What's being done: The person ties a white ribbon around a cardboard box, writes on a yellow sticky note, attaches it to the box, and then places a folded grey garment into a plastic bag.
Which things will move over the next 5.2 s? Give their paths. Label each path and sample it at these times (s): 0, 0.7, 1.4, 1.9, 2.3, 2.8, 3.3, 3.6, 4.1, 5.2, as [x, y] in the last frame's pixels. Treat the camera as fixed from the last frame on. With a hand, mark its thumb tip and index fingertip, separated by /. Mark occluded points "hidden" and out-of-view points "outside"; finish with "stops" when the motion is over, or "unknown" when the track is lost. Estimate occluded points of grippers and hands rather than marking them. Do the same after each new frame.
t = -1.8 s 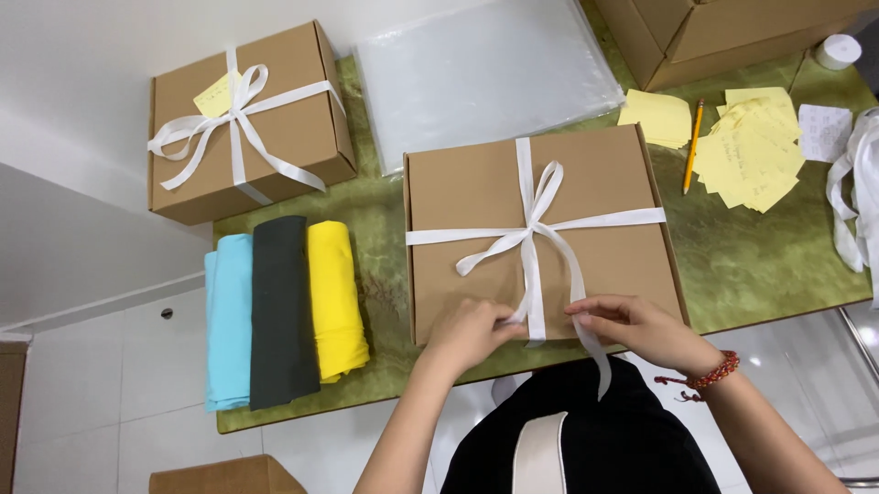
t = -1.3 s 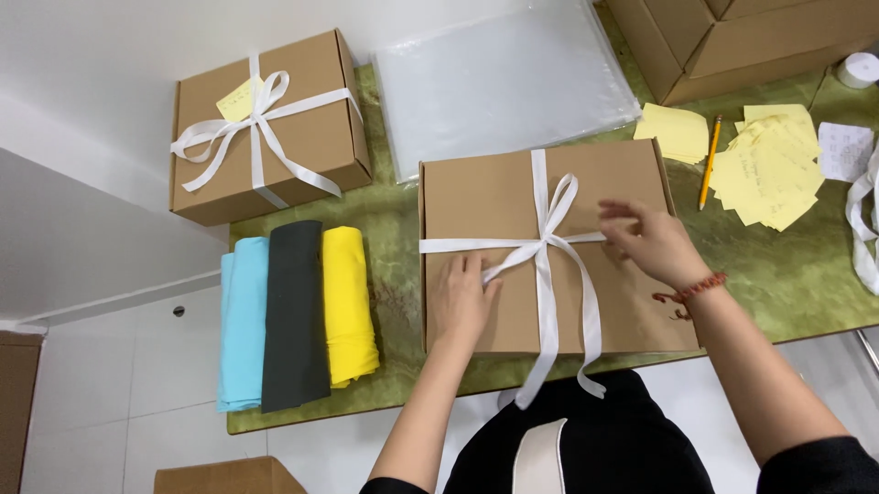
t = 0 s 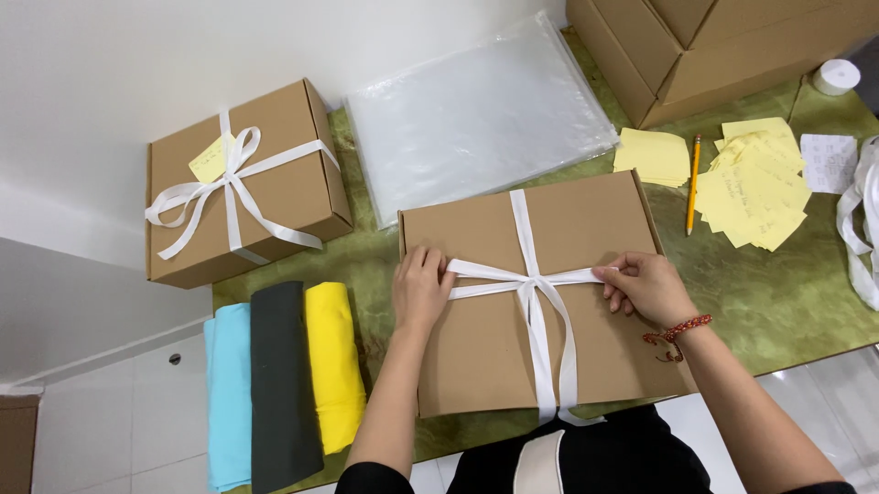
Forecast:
brown cardboard box: [536, 294] [536, 294] [538, 295] [516, 268] [505, 256] [514, 258] stops
white ribbon tied in a bow: [533, 281] [533, 283] [533, 281] [511, 252] [500, 245] [508, 245] stops
left hand: [451, 269]/[438, 273] [453, 290]/[442, 272] [427, 301]/[408, 299] [402, 287]/[389, 281] [396, 269]/[382, 275] [428, 243]/[396, 220] [527, 210]/[532, 197] [532, 191]/[538, 177] [530, 187]/[539, 174] [663, 181]/[658, 175]
right hand: [599, 273]/[601, 278] [610, 255]/[609, 260] [667, 294]/[667, 286] [650, 255]/[644, 244] [623, 243]/[632, 208] [664, 211]/[667, 200] [632, 171]/[643, 157] [626, 165]/[637, 157] [652, 159]/[650, 156] [665, 177]/[667, 174]

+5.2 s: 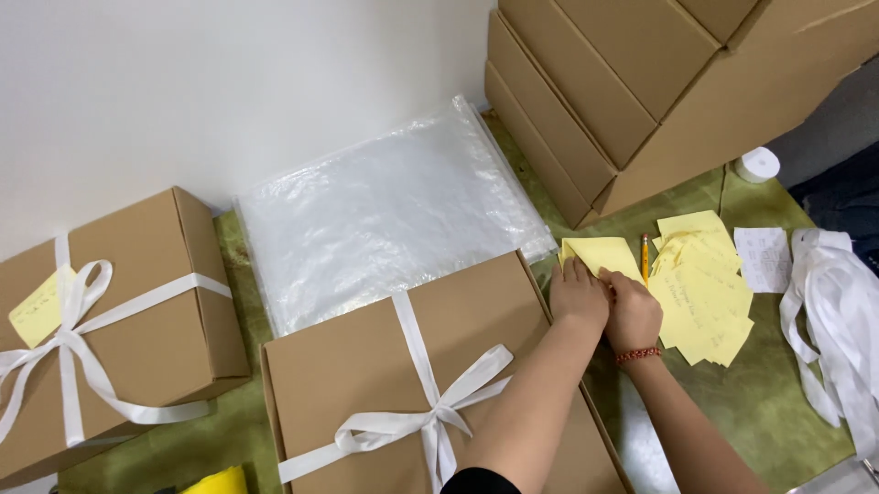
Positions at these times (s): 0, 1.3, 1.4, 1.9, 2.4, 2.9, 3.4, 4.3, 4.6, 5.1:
yellow sticky note: [600, 259] [550, 398] [550, 418] [539, 434] [516, 474] [533, 465] stops
yellow pencil: [646, 263] [644, 281] [643, 279] [738, 350] [596, 420] [583, 409] [588, 405] [610, 403] [609, 407] [597, 398]
left hand: [599, 288]/[592, 274] [524, 388]/[529, 363] [518, 412]/[525, 386] [513, 479]/[508, 461] outside outside outside outside stops
right hand: [601, 282]/[602, 279] [641, 331]/[663, 332] [644, 324]/[648, 340] [661, 385]/[659, 384] [509, 449]/[509, 447] [502, 438]/[497, 429] [512, 442]/[502, 435] [523, 433]/[515, 424] [515, 441]/[513, 428] [512, 434]/[509, 427]

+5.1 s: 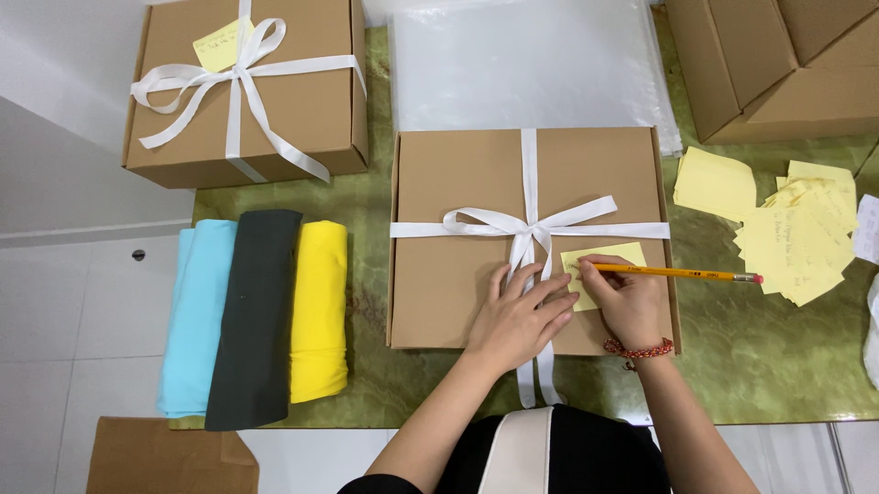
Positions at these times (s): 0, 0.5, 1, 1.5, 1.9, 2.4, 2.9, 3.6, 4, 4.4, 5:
yellow pencil: [668, 272] [670, 275] [680, 271] [671, 288] [678, 278] [683, 280] [685, 278] [688, 276] [689, 282] [692, 278] [696, 279]
right hand: [585, 267]/[583, 262] [588, 269]/[583, 264] [599, 266]/[595, 261] [588, 270]/[585, 262] [595, 268]/[590, 264] [600, 267]/[596, 261] [602, 269]/[598, 266] [606, 265]/[602, 262] [607, 264]/[605, 260] stops

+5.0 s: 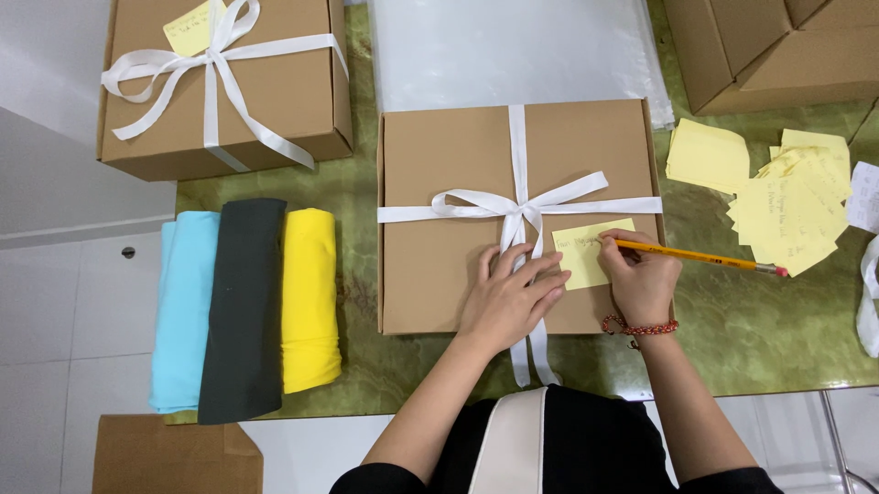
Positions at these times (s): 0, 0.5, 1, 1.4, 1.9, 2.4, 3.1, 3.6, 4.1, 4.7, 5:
yellow pencil: [692, 255] [692, 256] [717, 259] [702, 235] [698, 238] [705, 240] [715, 239] [720, 241] [726, 241] [733, 244] [751, 260]
right hand: [609, 242]/[606, 238] [609, 239]/[607, 233] [626, 230]/[630, 218] [615, 236]/[612, 229] [615, 236]/[609, 232] [618, 237]/[614, 233] [626, 233]/[622, 228] [633, 236]/[628, 230] [639, 238]/[633, 230] [647, 238]/[643, 230] [660, 226]/[653, 223]

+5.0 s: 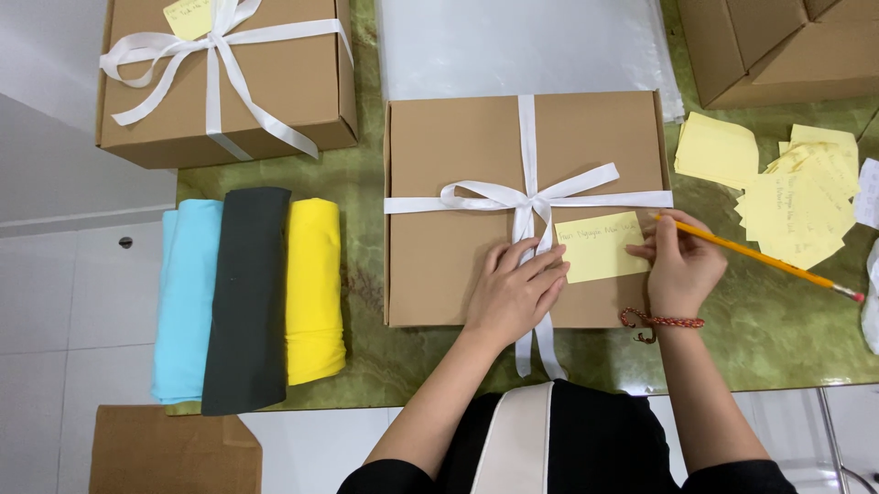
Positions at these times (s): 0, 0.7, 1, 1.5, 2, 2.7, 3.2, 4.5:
yellow pencil: [757, 255] [660, 243] [661, 238] [663, 239] [688, 230] [670, 255] [659, 257] [675, 250]
right hand: [665, 220]/[658, 217] [579, 246]/[577, 239] [580, 246]/[576, 242] [583, 245]/[579, 241] [597, 238]/[592, 235] [585, 245]/[583, 234] [583, 254]/[576, 249] [598, 247]/[590, 245]

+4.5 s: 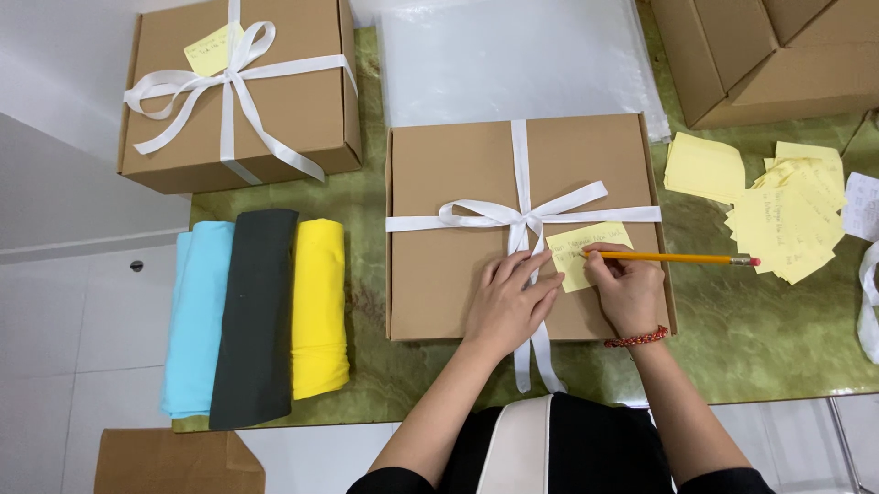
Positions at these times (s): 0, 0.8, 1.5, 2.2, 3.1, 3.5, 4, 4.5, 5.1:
yellow pencil: [669, 257] [679, 250] [687, 248] [696, 246] [706, 252] [702, 256] [705, 253] [712, 251] [740, 244]
right hand: [595, 256]/[587, 253] [604, 252]/[594, 249] [606, 249]/[599, 246] [615, 247]/[607, 242] [625, 245]/[617, 240] [622, 244]/[616, 238] [625, 245]/[618, 241] [633, 245]/[625, 242] [643, 236]/[637, 235]

